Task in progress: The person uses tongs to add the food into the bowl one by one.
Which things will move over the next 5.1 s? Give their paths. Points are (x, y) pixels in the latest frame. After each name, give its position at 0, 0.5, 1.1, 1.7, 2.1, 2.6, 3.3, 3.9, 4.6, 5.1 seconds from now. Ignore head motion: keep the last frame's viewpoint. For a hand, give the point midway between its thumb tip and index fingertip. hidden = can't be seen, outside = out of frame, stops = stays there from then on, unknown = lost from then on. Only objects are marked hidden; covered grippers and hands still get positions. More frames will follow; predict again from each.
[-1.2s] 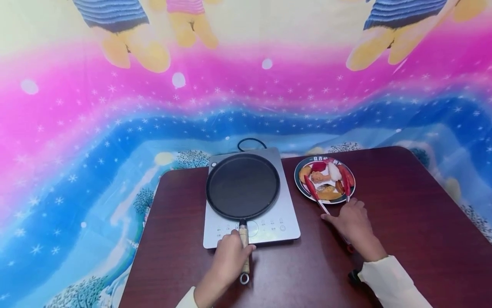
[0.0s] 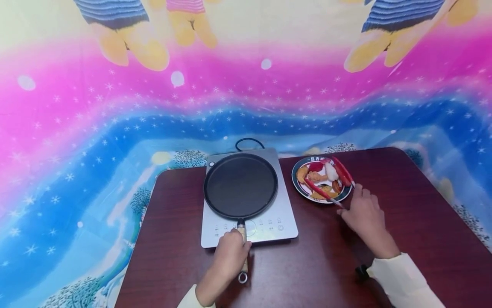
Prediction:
red-tipped metal tongs: (347, 196) (356, 179) (351, 174) (350, 174) (349, 173) (349, 173) (350, 173) (333, 166) (277, 152) (260, 154)
small orange fried drumstick: (317, 177) (317, 177) (317, 177) (317, 177) (315, 176) (315, 175) (314, 172) (298, 162) (247, 153) (232, 157)
right hand: (352, 199) (357, 179) (352, 175) (349, 174) (349, 176) (349, 177) (350, 176) (333, 169) (279, 155) (260, 158)

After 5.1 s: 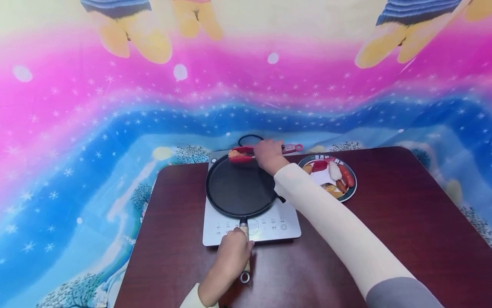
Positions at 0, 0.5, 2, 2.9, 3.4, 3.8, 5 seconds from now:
red-tipped metal tongs: (264, 151) (260, 152) (260, 152) (261, 152) (280, 145) (300, 154) (362, 183)
right hand: (264, 156) (259, 156) (260, 158) (264, 157) (282, 147) (300, 156) (359, 186)

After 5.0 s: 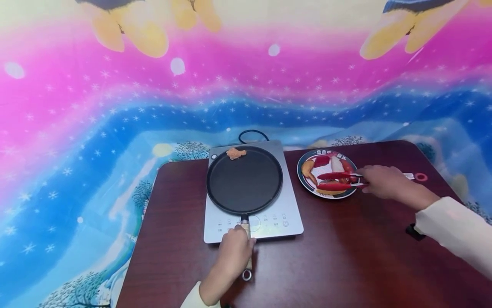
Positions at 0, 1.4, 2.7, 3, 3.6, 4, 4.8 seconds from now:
flat golden-brown food piece: (331, 190) (331, 190) (326, 188) (326, 188) (326, 184) stops

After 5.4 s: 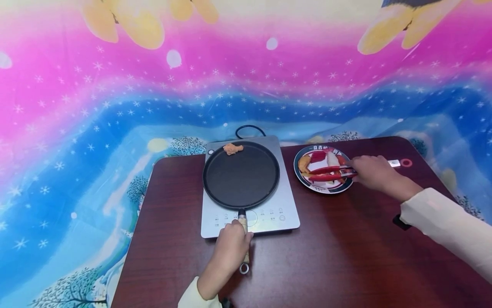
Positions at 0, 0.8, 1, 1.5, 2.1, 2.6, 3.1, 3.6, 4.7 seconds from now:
red-tipped metal tongs: (357, 169) (354, 167) (352, 160) (327, 153) (289, 152) (281, 149) (280, 148) (280, 149) (307, 145)
flat golden-brown food piece: (317, 175) (312, 173) (309, 167) (286, 154) (253, 155) stops
right hand: (353, 174) (353, 171) (349, 163) (325, 155) (287, 148) (279, 145) (279, 148) (280, 150) (303, 148)

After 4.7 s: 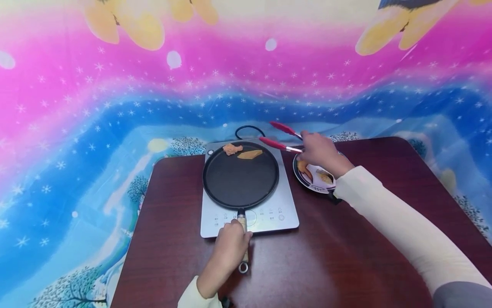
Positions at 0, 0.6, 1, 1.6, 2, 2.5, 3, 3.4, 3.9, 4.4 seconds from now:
red-tipped metal tongs: (306, 145) (340, 167) (357, 181) (360, 187) (357, 187) (355, 182) (356, 181) stops
right hand: (302, 148) (337, 167) (355, 187) (360, 196) (358, 197) (354, 193) (355, 191) (358, 192) stops

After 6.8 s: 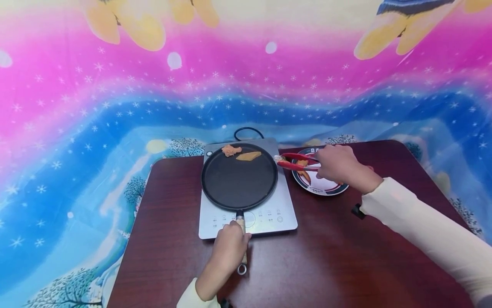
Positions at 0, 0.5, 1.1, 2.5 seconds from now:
red-tipped metal tongs: (323, 165) (310, 160) (289, 158) (253, 162)
grey and cream oyster: (281, 159) (268, 155) (249, 154) (222, 162)
right hand: (320, 172) (311, 166) (289, 162) (251, 165)

